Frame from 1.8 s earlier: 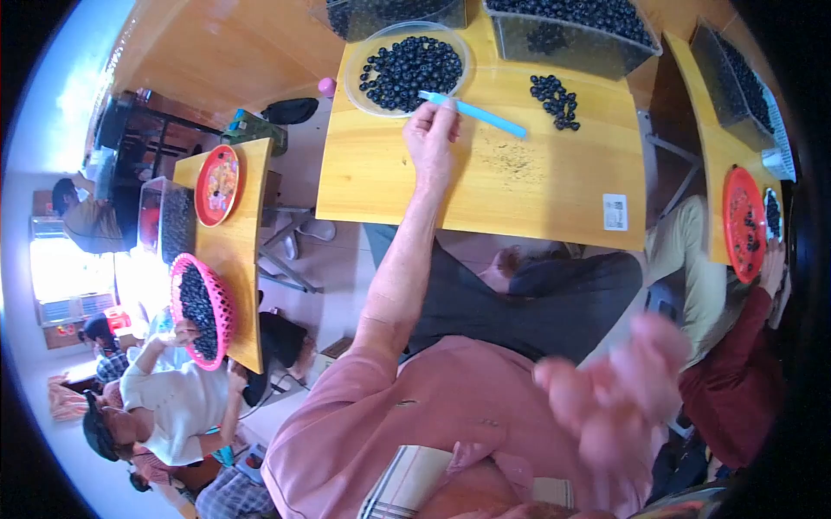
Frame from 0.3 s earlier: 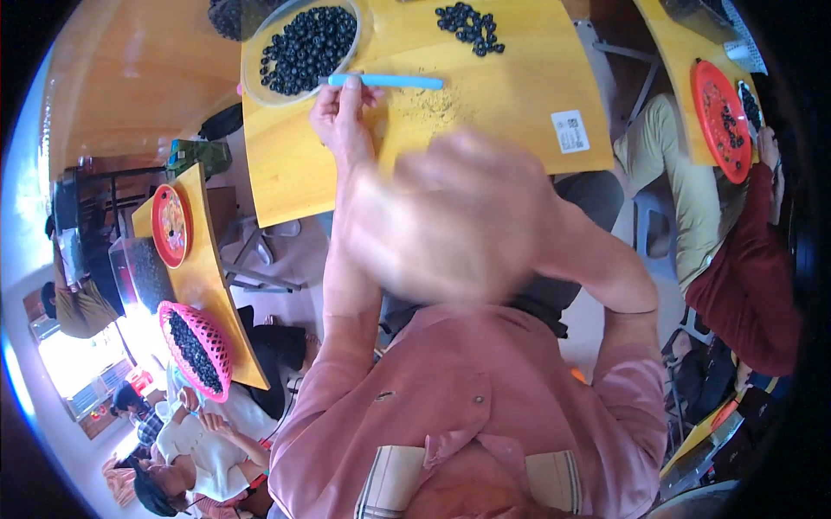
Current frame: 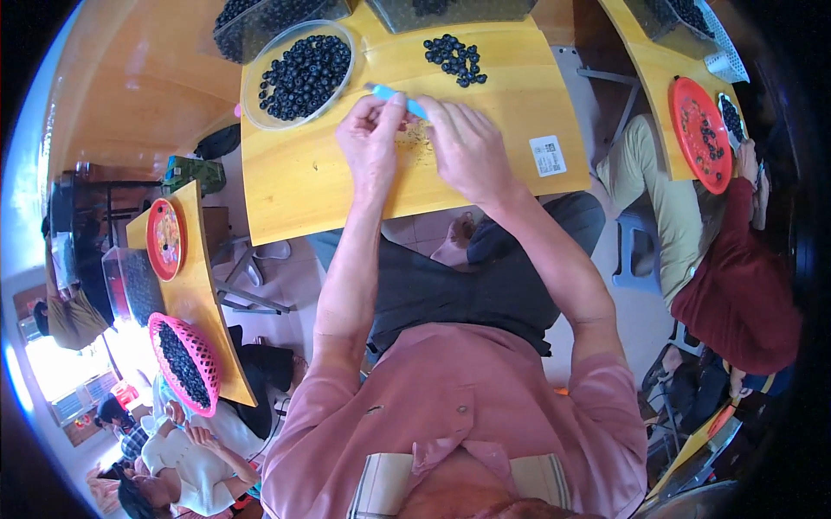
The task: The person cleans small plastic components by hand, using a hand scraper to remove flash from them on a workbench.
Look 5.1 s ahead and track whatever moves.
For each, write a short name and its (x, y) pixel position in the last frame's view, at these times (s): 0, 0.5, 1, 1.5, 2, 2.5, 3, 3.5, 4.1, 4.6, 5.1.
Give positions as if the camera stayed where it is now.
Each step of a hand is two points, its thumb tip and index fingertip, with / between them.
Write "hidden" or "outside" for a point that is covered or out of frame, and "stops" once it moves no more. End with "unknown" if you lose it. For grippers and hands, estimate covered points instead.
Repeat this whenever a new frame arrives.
light blue hand scraper: (405, 104) (523, 71) (538, 64) (522, 61) (476, 87) (449, 104) (453, 98) (453, 93) (480, 79) stops
small black plastic component: hidden hidden (457, 91) (420, 92) (426, 93) (428, 96) (428, 97) (419, 92) hidden hidden hidden
left hand: (398, 95)/(401, 97) (461, 91)/(462, 80) (459, 95)/(461, 85) (429, 98)/(423, 91) (428, 99)/(423, 91) (433, 102)/(424, 87) (433, 102)/(421, 84) (423, 99)/(413, 83) (395, 57)/(395, 42) (430, 79)/(428, 69) (421, 81)/(429, 67)
right hand: (437, 133)/(422, 101) (524, 93)/(530, 74) (537, 89)/(537, 72) (522, 81)/(510, 73) (478, 94)/(476, 77) (466, 114)/(454, 95) (472, 114)/(459, 94) (472, 111)/(460, 91) (488, 95)/(485, 77) stops

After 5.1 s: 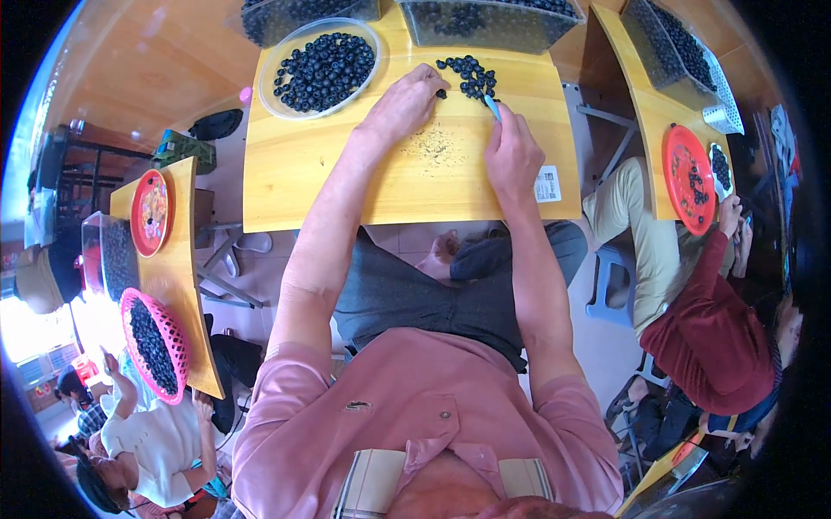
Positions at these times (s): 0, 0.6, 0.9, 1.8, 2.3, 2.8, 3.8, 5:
light blue hand scraper: (493, 108) (492, 109) (489, 110) (470, 117) (462, 119) (462, 120) (462, 121) (472, 113)
small black plastic component: (441, 93) (435, 92) (436, 100) (443, 108) (447, 112) (447, 112) (446, 113) (360, 64)
left hand: (436, 97)/(445, 84) (439, 99)/(438, 86) (442, 108)/(440, 98) (446, 116)/(442, 101) (450, 119)/(442, 97) (449, 118)/(441, 97) (449, 118)/(439, 100) (359, 72)/(355, 62)
right hand: (498, 123)/(499, 105) (497, 123)/(498, 105) (494, 125)/(495, 106) (483, 133)/(478, 114) (480, 136)/(470, 115) (480, 136)/(470, 115) (482, 137)/(469, 114) (486, 132)/(483, 112)

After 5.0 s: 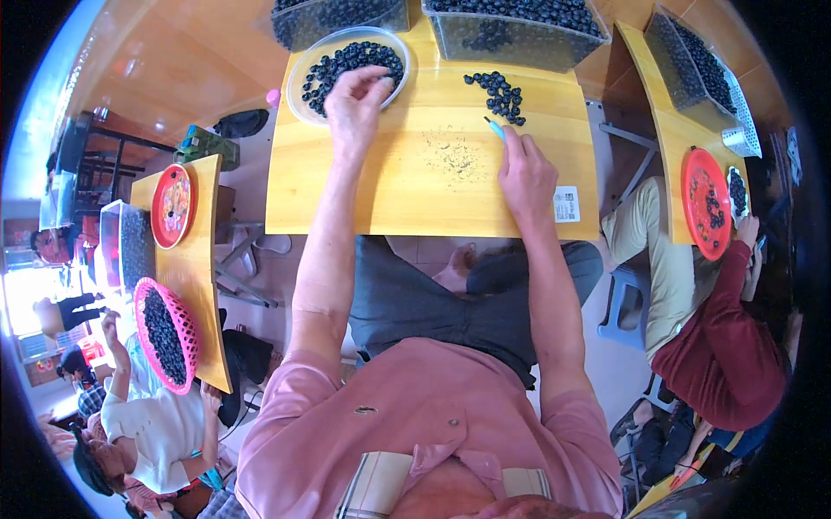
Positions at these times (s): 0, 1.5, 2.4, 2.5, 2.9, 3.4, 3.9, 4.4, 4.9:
light blue hand scraper: (497, 130) (482, 140) (480, 139) (480, 140) (486, 134) (495, 129) (495, 127) (494, 130) (492, 133)
small black plastic component: (469, 79) (463, 129) (464, 131) (463, 131) (461, 128) hidden hidden hidden hidden
small black plastic component: hidden (468, 79) (468, 79) (468, 79) (468, 79) (468, 79) (467, 83) (454, 95) (456, 120)
left hand: (388, 83)/(384, 73) (463, 136)/(455, 120) (466, 136)/(458, 118) (466, 137)/(458, 119) (462, 134)/(453, 115) (386, 78)/(388, 63) (465, 86)/(466, 81) (461, 101)/(459, 91) (460, 128)/(454, 119)
right hand: (509, 149)/(508, 129) (499, 153)/(490, 134) (499, 155)/(489, 133) (499, 155)/(489, 134) (502, 155)/(495, 132) (508, 147)/(506, 127) stops

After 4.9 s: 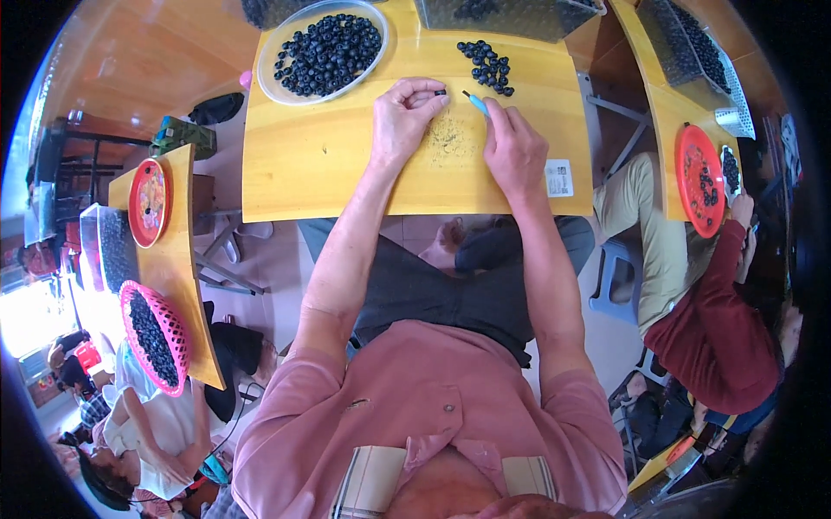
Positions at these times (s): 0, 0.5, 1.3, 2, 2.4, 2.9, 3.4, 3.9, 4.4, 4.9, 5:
small black plastic component: (440, 92) (450, 100) (451, 102) (447, 99) (344, 48) hidden hidden hidden hidden hidden hidden
small black plastic component: (461, 45) (461, 45) (461, 45) (461, 45) (461, 45) (459, 45) (428, 55) (415, 69) (437, 90) (453, 98) (455, 97)
left hand: (445, 100)/(438, 91) (451, 108)/(445, 88) (454, 108)/(445, 85) (450, 103)/(438, 81) (344, 57)/(339, 46) (457, 47)/(460, 37) (446, 63)/(441, 54) (424, 75)/(419, 63) (446, 97)/(445, 82) (459, 104)/(453, 84) (458, 104)/(449, 82)

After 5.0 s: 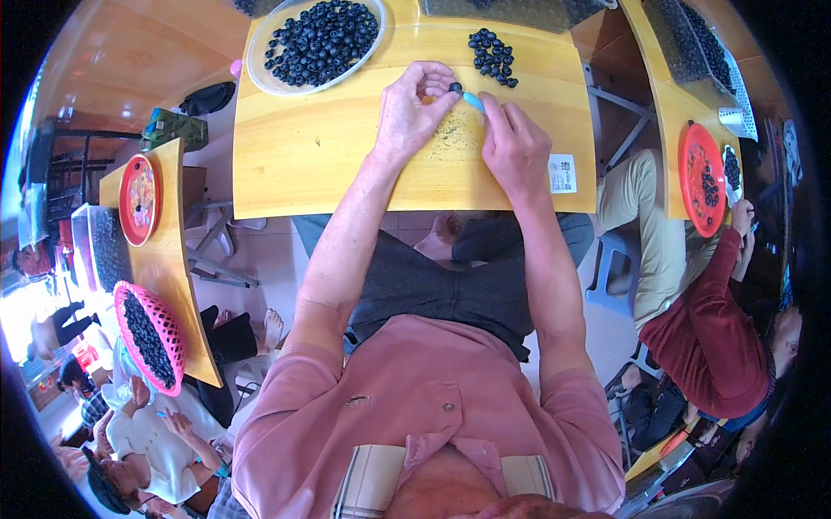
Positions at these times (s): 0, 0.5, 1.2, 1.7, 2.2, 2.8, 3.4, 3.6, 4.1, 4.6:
light blue hand scraper: (474, 101) (473, 101) (483, 93) (483, 94) (506, 85) (505, 89) (499, 94) (496, 96) (479, 98) (479, 96)
small black plastic component: (454, 87) (458, 90) (450, 84) (380, 48) hidden hidden hidden hidden hidden hidden
small black plastic component: hidden hidden hidden hidden hidden (445, 54) (449, 76) (455, 80) (460, 86) (463, 86)
left hand: (458, 94)/(449, 71) (460, 97)/(450, 74) (453, 88)/(439, 73) (385, 55)/(378, 43) (460, 42)/(469, 28) (446, 59)/(448, 50) (454, 84)/(451, 67) (458, 88)/(452, 74) (463, 93)/(458, 73) (465, 94)/(458, 71)
right hand: (492, 115)/(484, 96) (493, 117)/(484, 94) (499, 116)/(494, 94) (499, 116)/(495, 95) (511, 104)/(514, 83) (509, 106)/(512, 86) (503, 110)/(504, 91) (502, 112)/(502, 92) (495, 115)/(489, 95) (495, 114)/(490, 93)

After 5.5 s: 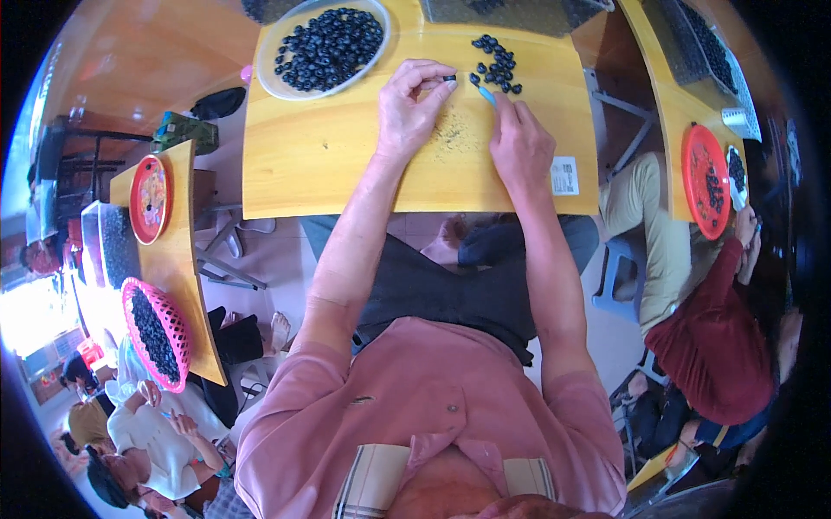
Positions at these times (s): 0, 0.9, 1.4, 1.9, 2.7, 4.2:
light blue hand scraper: (487, 95) (508, 95) (507, 97) (501, 98) (477, 108) (501, 95)
small black plastic component: (474, 78) (476, 81) (470, 82) (449, 90) (460, 98) hidden
left hand: (451, 86)/(447, 69) (472, 86)/(475, 76) (467, 86)/(473, 81) (458, 96)/(450, 86) (461, 106)/(457, 83) (477, 54)/(480, 45)

